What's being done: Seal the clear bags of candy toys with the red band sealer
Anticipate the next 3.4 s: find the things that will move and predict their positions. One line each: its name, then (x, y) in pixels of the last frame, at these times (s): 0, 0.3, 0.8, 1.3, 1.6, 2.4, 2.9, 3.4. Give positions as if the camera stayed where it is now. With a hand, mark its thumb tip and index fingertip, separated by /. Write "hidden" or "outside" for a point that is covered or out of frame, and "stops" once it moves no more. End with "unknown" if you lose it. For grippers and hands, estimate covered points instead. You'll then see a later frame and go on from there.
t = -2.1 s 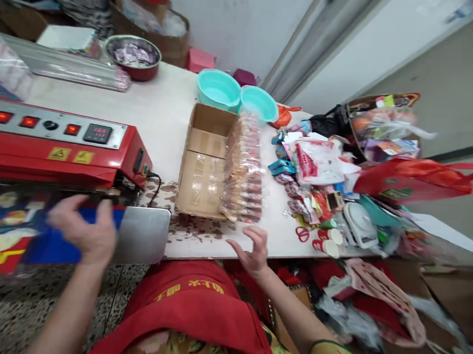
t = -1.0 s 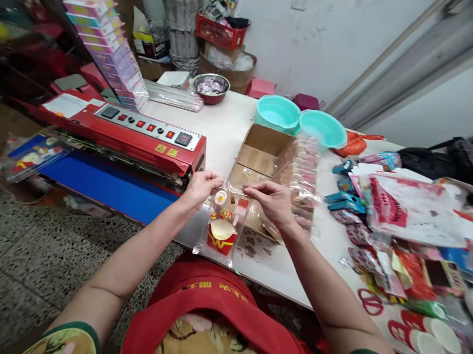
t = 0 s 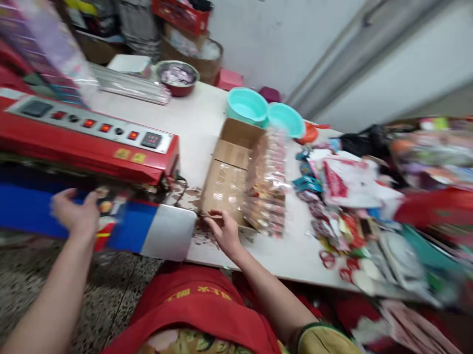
clear bag of candy toys: hidden hidden (308, 207) (258, 228) (190, 228) (167, 237) (138, 226) (77, 209)
left hand: (107, 193)/(90, 191) (232, 222)/(242, 215) (273, 198)/(275, 195) (247, 199)/(237, 175) (204, 203)/(194, 195) (176, 194)/(173, 196) (142, 195)/(135, 195) (133, 196)/(124, 194)
right hand: (209, 219)/(211, 213) (292, 249)/(304, 241) (295, 217)/(297, 208) (270, 180)/(269, 182) (213, 196)/(216, 198) (186, 202)/(192, 201) (167, 185)/(173, 187) (285, 176)/(292, 176)

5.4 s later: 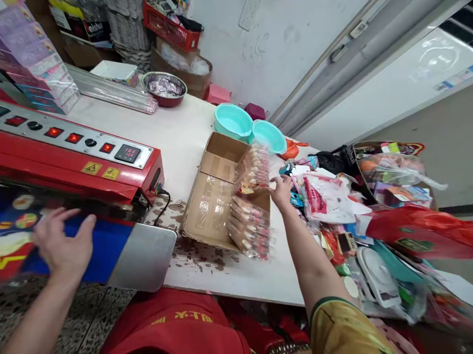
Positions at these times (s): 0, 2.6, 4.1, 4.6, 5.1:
clear bag of candy toys: hidden (253, 173) (111, 247) (18, 219) (18, 219)
clear bag of candy toys: hidden hidden (235, 173) (255, 168) (245, 171)
left hand: (93, 216)/(75, 210) (104, 232)/(95, 227) (101, 214)/(89, 214) unknown
right hand: (264, 182)/(270, 181) (266, 172)/(268, 173) (146, 200)/(154, 200) (266, 168)/(271, 164) (260, 170)/(258, 168)

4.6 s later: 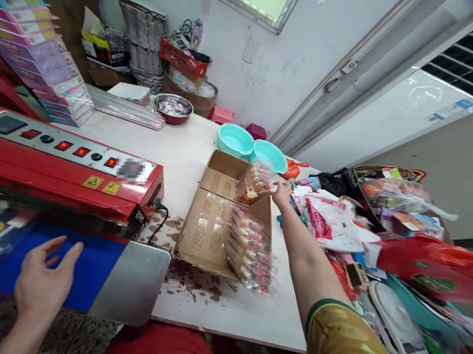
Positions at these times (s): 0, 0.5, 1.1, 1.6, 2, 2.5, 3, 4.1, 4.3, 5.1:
clear bag of candy toys: (256, 187) (246, 196) (92, 317) (69, 275) (7, 268) outside outside hidden hidden hidden
clear bag of candy toys: hidden hidden (242, 188) (242, 188) (256, 182) (253, 183) (155, 277) (29, 228) stops
clear bag of candy toys: hidden hidden hidden hidden hidden hidden (240, 188) (255, 179) (253, 179) (134, 288)
right hand: (268, 188)/(273, 184) (261, 193)/(260, 191) (157, 241)/(162, 235) (145, 215)/(158, 209) (269, 184)/(275, 173) (272, 178)/(271, 176) (178, 230)/(182, 226) (267, 180)/(273, 170) (266, 176)/(266, 175) (177, 234)/(180, 230)

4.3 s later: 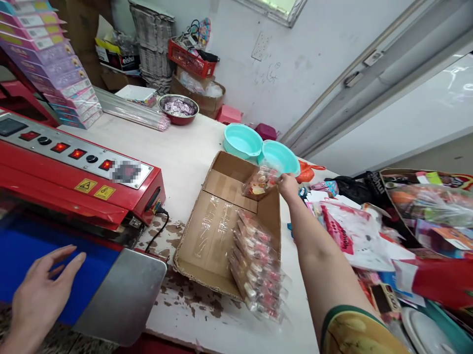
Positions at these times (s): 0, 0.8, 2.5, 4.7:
clear bag of candy toys: (261, 184) (105, 323) hidden hidden
clear bag of candy toys: hidden (237, 193) (261, 178) hidden
right hand: (276, 182)/(276, 180) (170, 247)/(175, 242) (277, 170)/(277, 171) (276, 168)/(278, 171)

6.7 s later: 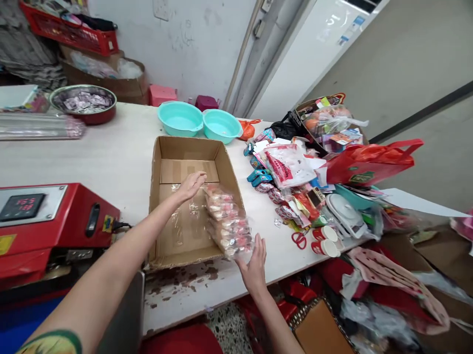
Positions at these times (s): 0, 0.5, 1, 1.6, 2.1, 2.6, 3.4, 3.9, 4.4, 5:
bunch of clear candy toy bags: (228, 222) (219, 207) (212, 201) (181, 204) stops
clear bag of candy toys: hidden (223, 226) (221, 223) (223, 228) (124, 315) outside outside hidden hidden hidden
clear bag of candy toys: hidden hidden hidden hidden hidden (197, 233) (197, 233) (208, 229) (207, 230) outside
left hand: (207, 177)/(208, 175) (215, 191)/(213, 192) (194, 186)/(192, 188) (225, 220)/(218, 214) (118, 281)/(124, 260) (68, 279)/(73, 285) outside (116, 278)/(115, 272) (139, 271)/(142, 268) (70, 273)/(87, 256)
right hand: (236, 253)/(257, 235) (223, 216)/(236, 197) (220, 209)/(222, 199) (240, 197)/(247, 201) (147, 254)/(153, 252) (94, 284)/(108, 276) (182, 214)/(195, 195) (219, 210)/(221, 202) (217, 213)/(224, 212) (127, 272)/(132, 272)

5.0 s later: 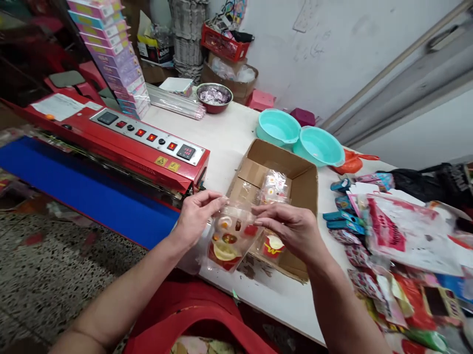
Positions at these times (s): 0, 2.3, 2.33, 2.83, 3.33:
clear bag of candy toys: (230, 240) (88, 170) (88, 170) (88, 170) hidden
clear bag of candy toys: (274, 241) (249, 225) (244, 226) (196, 239) (183, 239)
left hand: (231, 201)/(229, 197) (252, 227)/(248, 210) (249, 226)/(245, 210) (197, 242)/(199, 227) (189, 200)/(193, 200)
right hand: (255, 221)/(255, 223) (255, 214)/(297, 189) (255, 214)/(297, 189) (220, 217)/(221, 211) (204, 211)/(208, 213)

